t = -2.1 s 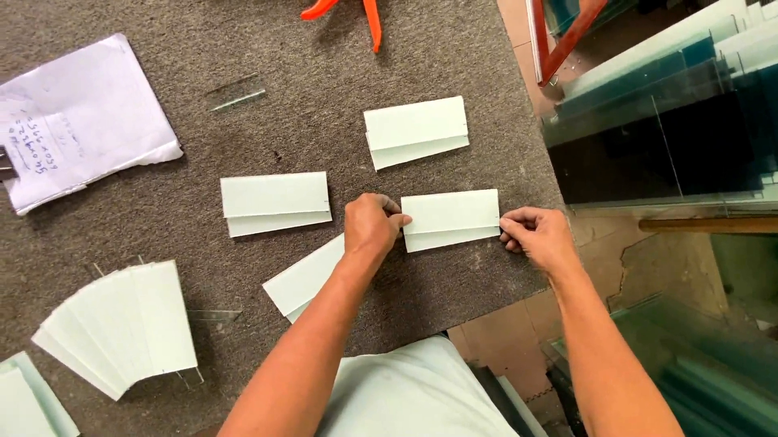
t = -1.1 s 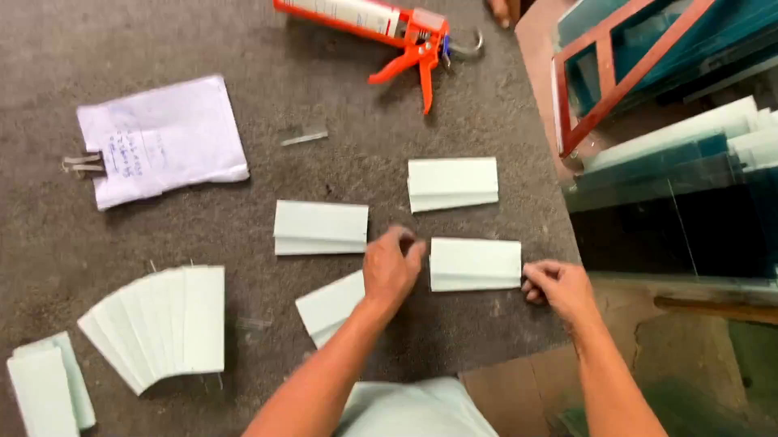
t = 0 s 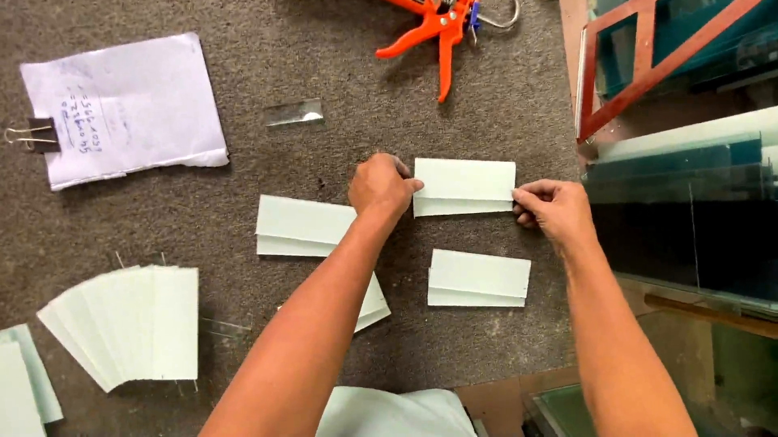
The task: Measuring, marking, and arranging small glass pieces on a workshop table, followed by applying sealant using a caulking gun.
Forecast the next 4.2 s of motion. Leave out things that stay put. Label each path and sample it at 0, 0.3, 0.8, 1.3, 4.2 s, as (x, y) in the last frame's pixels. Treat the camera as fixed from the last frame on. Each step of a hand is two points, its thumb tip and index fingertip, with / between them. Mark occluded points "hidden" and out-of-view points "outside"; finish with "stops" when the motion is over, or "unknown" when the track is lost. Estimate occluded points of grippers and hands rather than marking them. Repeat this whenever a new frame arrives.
pale green overlapping glass pair: (19, 382) (19, 382) (19, 382) (19, 382) outside
left hand: (416, 185)/(408, 181) (416, 186)/(408, 182) (415, 182)/(410, 181) (416, 183)/(410, 180) outside

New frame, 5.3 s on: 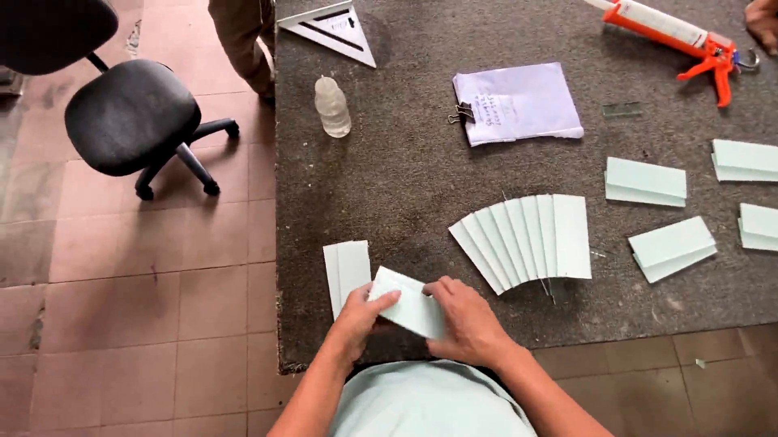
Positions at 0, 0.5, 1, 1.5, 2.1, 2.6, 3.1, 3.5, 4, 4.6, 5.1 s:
pale green overlapping glass pair: (348, 278) (348, 278) (346, 279) (347, 282) (343, 285) (421, 300) (466, 311) (495, 318) (641, 289) (613, 234) (611, 233)
pale green overlapping glass pair: (410, 303) (388, 278) (402, 272) stops
left hand: (398, 295)/(398, 290) (392, 313)/(386, 298) (379, 307)/(372, 321) (356, 285)/(323, 283) (342, 280)/(309, 274) (416, 297)/(408, 278) (450, 294)/(451, 296) (476, 301)/(480, 304) (518, 316)/(519, 315) (339, 340)/(319, 357) (333, 329)/(312, 351)
right hand: (430, 344)/(426, 298) (426, 293)/(430, 276) (413, 290)/(410, 286) (418, 294)/(432, 297) (439, 334)/(443, 335) (452, 311)/(441, 309) (480, 313)/(476, 320) (506, 321)/(504, 329) (649, 291)/(648, 300) (618, 234)/(618, 238) (616, 234)/(620, 240)

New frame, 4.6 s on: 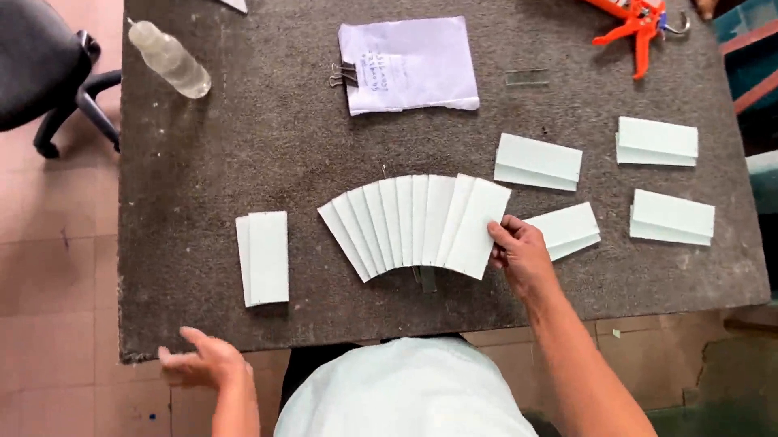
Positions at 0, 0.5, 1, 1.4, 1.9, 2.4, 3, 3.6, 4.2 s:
left hand: (185, 332)/(163, 349) (178, 321)/(155, 343) stops

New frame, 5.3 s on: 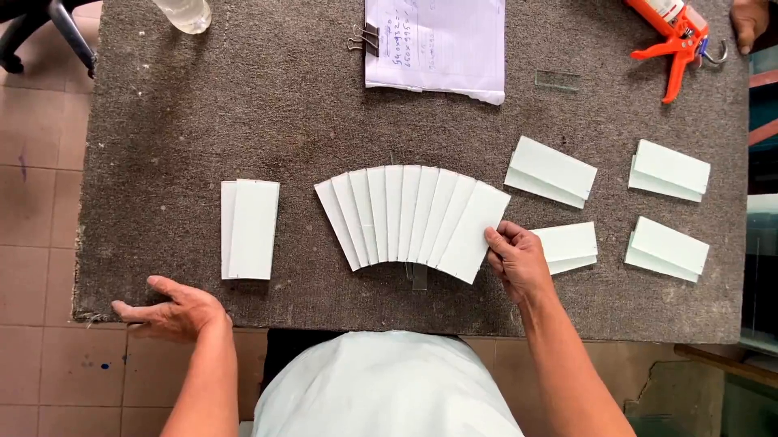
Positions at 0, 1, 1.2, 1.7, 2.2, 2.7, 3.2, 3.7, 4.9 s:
pale green overlapping glass pair: (469, 229) (469, 230) (469, 230) (543, 263) (370, 342) (291, 344) (414, 354) (547, 301) (466, 232)
left hand: (148, 281)/(113, 303) (147, 280)/(113, 303) (146, 280)/(113, 303) (147, 280)/(110, 306) (184, 323)/(167, 301) (284, 340)/(290, 320) (414, 358)/(415, 327) (542, 323)/(535, 319) (456, 281)/(454, 281)
right hand: (485, 229)/(493, 241) (486, 229)/(491, 238) (490, 229)/(491, 235) (565, 269)/(560, 270) (400, 342)/(396, 346) (341, 397)/(339, 404) (472, 366)/(464, 364) (564, 283)/(548, 282) (504, 207)/(503, 207)

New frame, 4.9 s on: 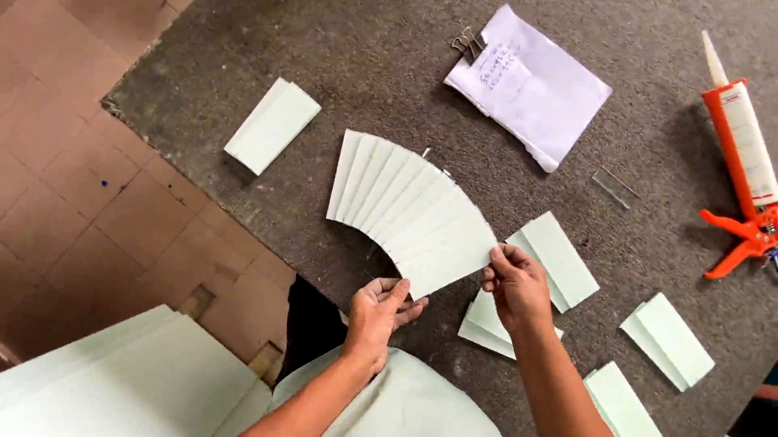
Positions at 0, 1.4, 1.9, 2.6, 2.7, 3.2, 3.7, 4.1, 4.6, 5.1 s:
left hand: (406, 281)/(406, 283) (396, 257)/(394, 260) (395, 257)/(394, 261) (395, 256)/(394, 263) (396, 257)/(394, 263) (395, 256)/(393, 265) (395, 260)/(394, 266) (400, 263)/(398, 269) (401, 260)/(400, 271) (405, 260)/(402, 272)

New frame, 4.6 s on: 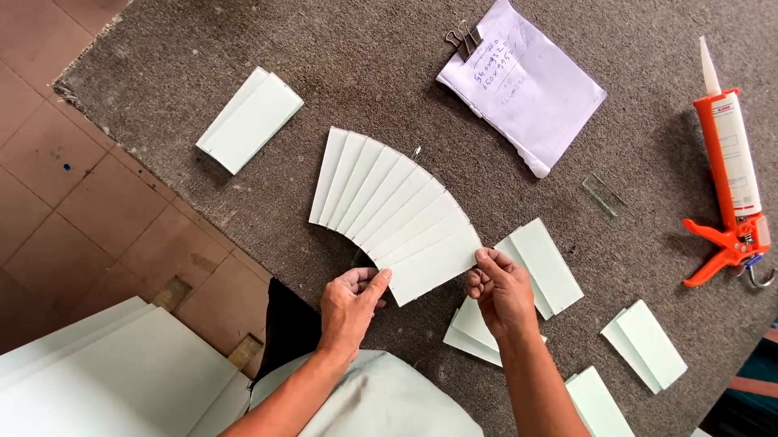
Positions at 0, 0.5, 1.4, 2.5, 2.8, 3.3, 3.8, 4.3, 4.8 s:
pale green overlapping glass pair: (429, 256) (428, 255) (392, 298) (420, 263) (423, 264) stops
small clear glass strip: (603, 195) (603, 195) (603, 195) hidden hidden (471, 268) (487, 284) (485, 282) (479, 275)
left hand: (388, 270)/(386, 279) (392, 270)/(389, 281) (358, 326)/(361, 302) (392, 293)/(386, 294) (395, 291)/(389, 300) (396, 290)/(392, 296) stops
right hand: (476, 253)/(475, 254) (477, 252)/(477, 253) (589, 216)/(595, 201) (491, 284)/(489, 285) (483, 281)/(483, 276) (481, 281)/(483, 278) (491, 289)/(494, 285) (487, 285)/(490, 284) (480, 279)/(483, 276)

